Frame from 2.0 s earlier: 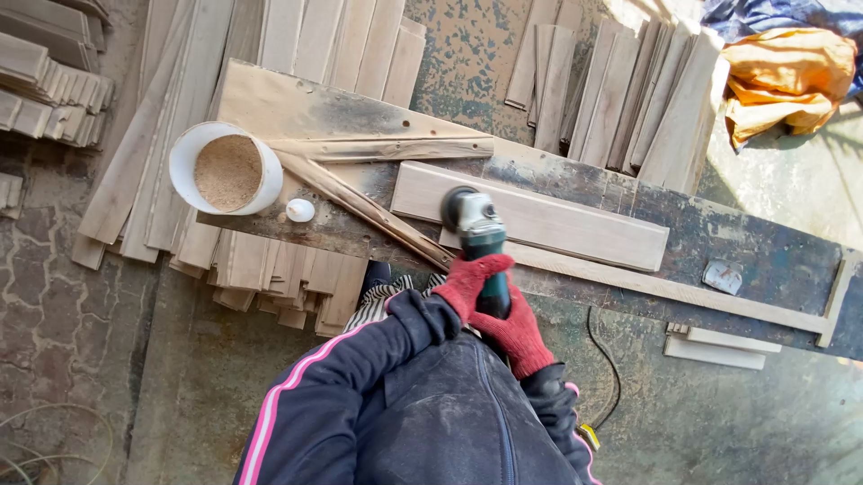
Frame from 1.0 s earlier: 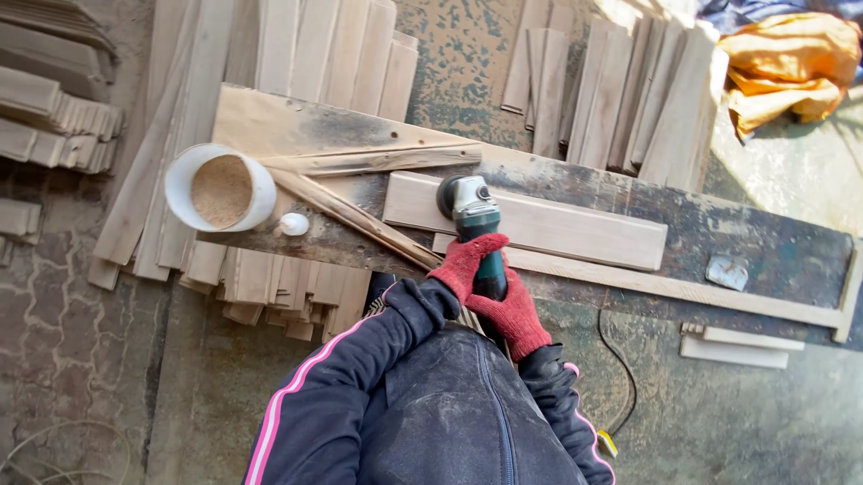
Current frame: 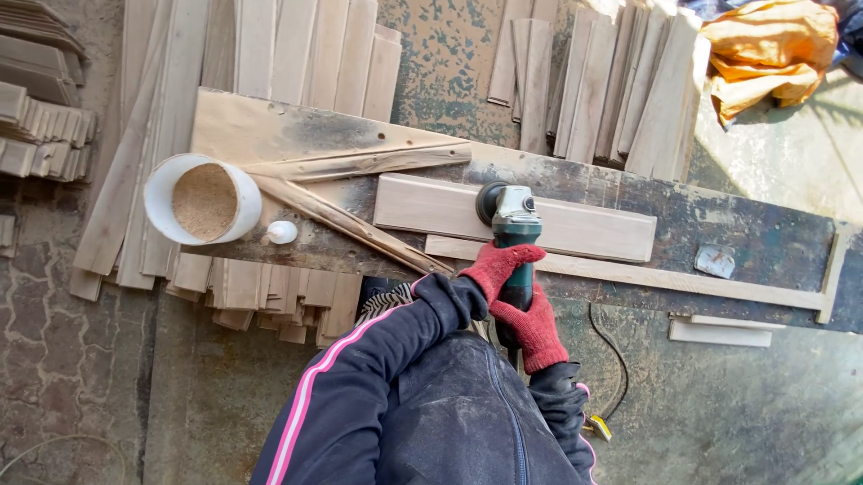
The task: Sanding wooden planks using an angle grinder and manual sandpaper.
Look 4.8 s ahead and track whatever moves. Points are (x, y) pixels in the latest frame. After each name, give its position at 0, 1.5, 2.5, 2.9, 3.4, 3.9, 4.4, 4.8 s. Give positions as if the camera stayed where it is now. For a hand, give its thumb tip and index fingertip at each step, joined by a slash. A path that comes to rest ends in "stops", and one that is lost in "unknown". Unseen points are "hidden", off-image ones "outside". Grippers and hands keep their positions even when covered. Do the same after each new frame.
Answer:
teal and silver angle grinder: (516, 233) (447, 238) (516, 240) (507, 239) (504, 243) (468, 240) (411, 243) (449, 247)
left hand: (536, 254)/(518, 246) (475, 247)/(457, 247) (544, 263)/(525, 252) (537, 262)/(514, 254) (537, 262)/(515, 256) (500, 257)/(480, 252) (444, 250)/(431, 244) (478, 263)/(461, 256)
right hand: (478, 300)/(508, 292) (432, 314)/(462, 278) (482, 305)/(508, 296) (474, 309)/(502, 297) (474, 315)/(501, 299) (447, 319)/(474, 292) (407, 324)/(433, 293) (433, 328)/(459, 305)

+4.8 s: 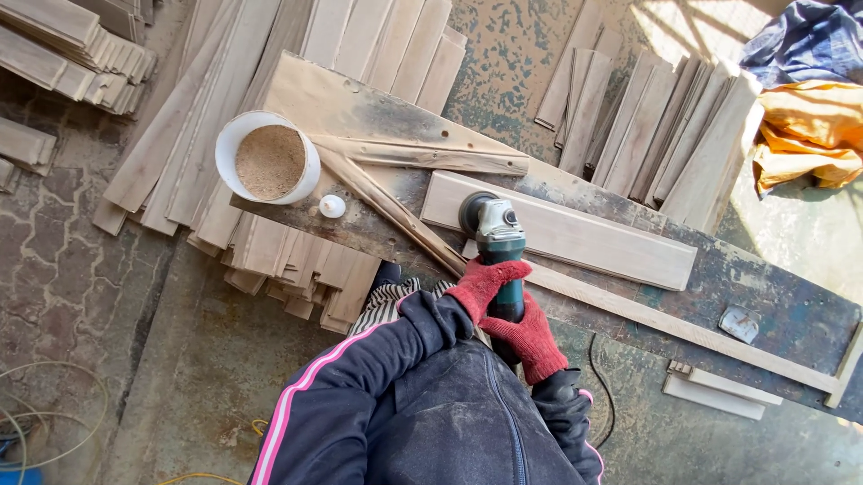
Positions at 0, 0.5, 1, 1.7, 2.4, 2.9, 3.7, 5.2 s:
teal and silver angle grinder: (502, 248) (478, 236) (477, 227) (493, 243) (465, 222) (459, 227) (469, 221) (468, 239)
left hand: (529, 269)/(508, 259) (507, 258)/(489, 251) (504, 246)/(490, 239) (515, 259)/(500, 252) (487, 237)/(476, 236) (488, 239)/(474, 239) (493, 238)/(480, 234) (493, 253)/(475, 251)
right hand: (472, 323)/(499, 306) (455, 316)/(481, 292) (455, 310)/(482, 289) (461, 318)/(487, 298) (441, 304)/(469, 283) (442, 313)/(471, 288) (442, 305)/(470, 284) (450, 314)/(478, 285)

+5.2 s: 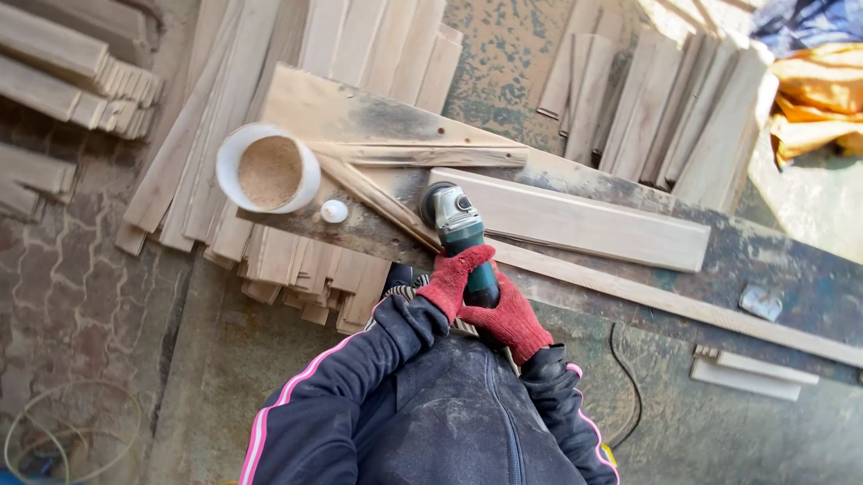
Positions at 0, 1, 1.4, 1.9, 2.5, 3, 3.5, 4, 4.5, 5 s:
teal and silver angle grinder: (462, 237) (478, 235) (590, 246) (534, 239) (560, 242) (506, 226) (592, 257) (500, 243) (575, 253) (577, 250)
left hand: (489, 250)/(472, 249) (503, 242)/(470, 249) (607, 272)/(588, 262) (564, 257)/(542, 251) (583, 264)/(566, 257) (538, 250)/(521, 245) (617, 285)/(592, 273) (537, 264)/(515, 256) (596, 278)/(574, 269) (598, 277)/(578, 268)
right hand: (446, 314)/(475, 283) (471, 310)/(495, 281) (538, 305)/(559, 302) (502, 305)/(524, 290) (516, 305)/(538, 300) (486, 299)/(507, 280) (542, 314)/(563, 315) (483, 319)/(505, 289) (529, 314)/(550, 311) (532, 312)/(553, 308)

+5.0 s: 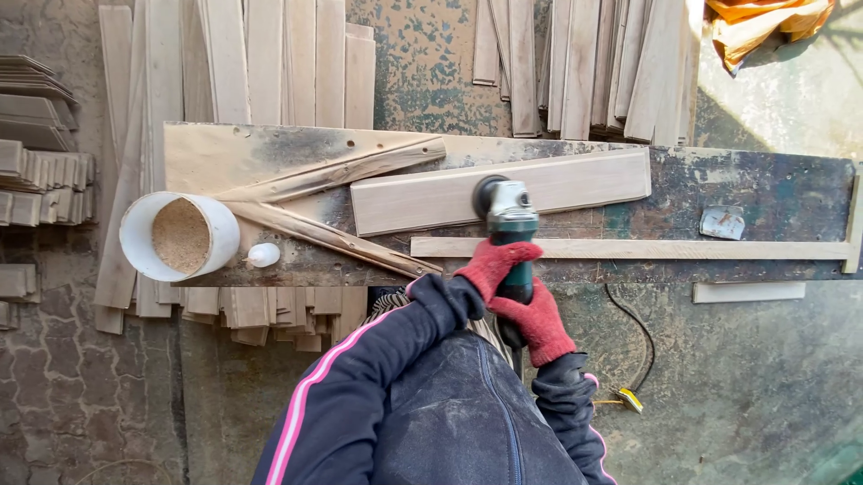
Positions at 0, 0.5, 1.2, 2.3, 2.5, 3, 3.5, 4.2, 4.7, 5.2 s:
teal and silver angle grinder: (511, 226) (489, 239) (364, 268) (407, 271) (427, 264) (464, 248) (466, 242) (498, 239) (437, 233) (518, 231)
wide pale wooden plank: (502, 190) (502, 190) (492, 173) (484, 219) (468, 212) stops
left hand: (536, 249)/(521, 242) (522, 268)/(516, 245) (389, 273)/(389, 255) (437, 286)/(438, 266) (461, 275)/(455, 257) (498, 267)/(482, 256) (500, 259)/(482, 252) (530, 259)/(510, 249) (469, 239)/(453, 238) (549, 250)/(528, 242)
right hand: (477, 302)/(503, 289) (482, 328)/(499, 295) (584, 159)/(625, 151) (615, 229)/(633, 227) (540, 280)/(538, 268) (455, 326)/(486, 289) (454, 318)/(483, 285) (474, 313)/(504, 286) (436, 309)/(463, 267) (496, 308)/(524, 283)

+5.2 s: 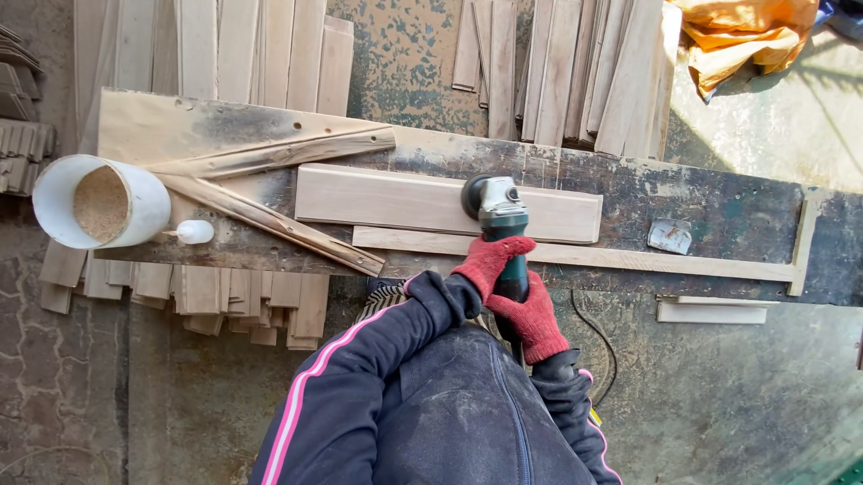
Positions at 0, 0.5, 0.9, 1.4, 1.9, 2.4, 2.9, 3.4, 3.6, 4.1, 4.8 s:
teal and silver angle grinder: (503, 224) (462, 226) (506, 231) (482, 239) (435, 230) (390, 221) (521, 223) (434, 217) (441, 215) (511, 217) (508, 220)
left hand: (533, 243)/(513, 235) (491, 241)/(473, 238) (535, 252)/(512, 244) (513, 255)/(494, 246) (466, 246)/(450, 241) (417, 230)/(409, 229) (556, 245)/(528, 239) (462, 225)/(444, 227) (472, 224)/(455, 225) (540, 233)/(520, 230) (545, 239)/(518, 236)
right hand: (478, 299)/(507, 277) (447, 303)/(476, 270) (477, 302)/(505, 284) (463, 310)/(491, 282) (426, 307)/(455, 273) (395, 295)/(419, 252) (496, 293)/(522, 277) (435, 286)/(459, 251) (442, 288)/(466, 253) (481, 286)/(506, 270) (483, 291)/(507, 274)

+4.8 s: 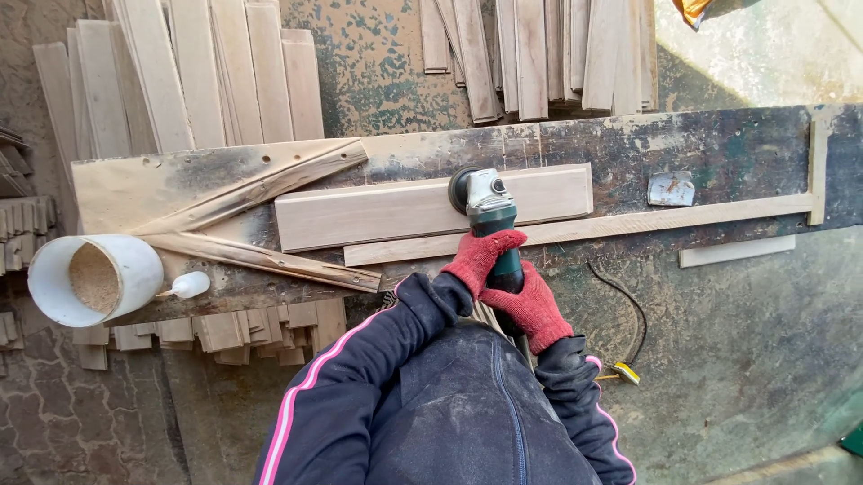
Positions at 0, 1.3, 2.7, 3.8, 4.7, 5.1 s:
teal and silver angle grinder: (492, 220) (394, 240) (431, 241) (547, 317) (754, 206) (730, 162)
left hand: (531, 237)/(507, 232) (426, 247)/(416, 244) (471, 250)/(456, 248) (562, 327)/(571, 322) (550, 232)/(542, 215) (438, 240)/(434, 223)
right hand: (476, 299)/(502, 274) (399, 322)/(428, 277) (438, 317)/(460, 274) (542, 393)/(505, 357) (709, 247)/(731, 230) (704, 203)/(746, 184)

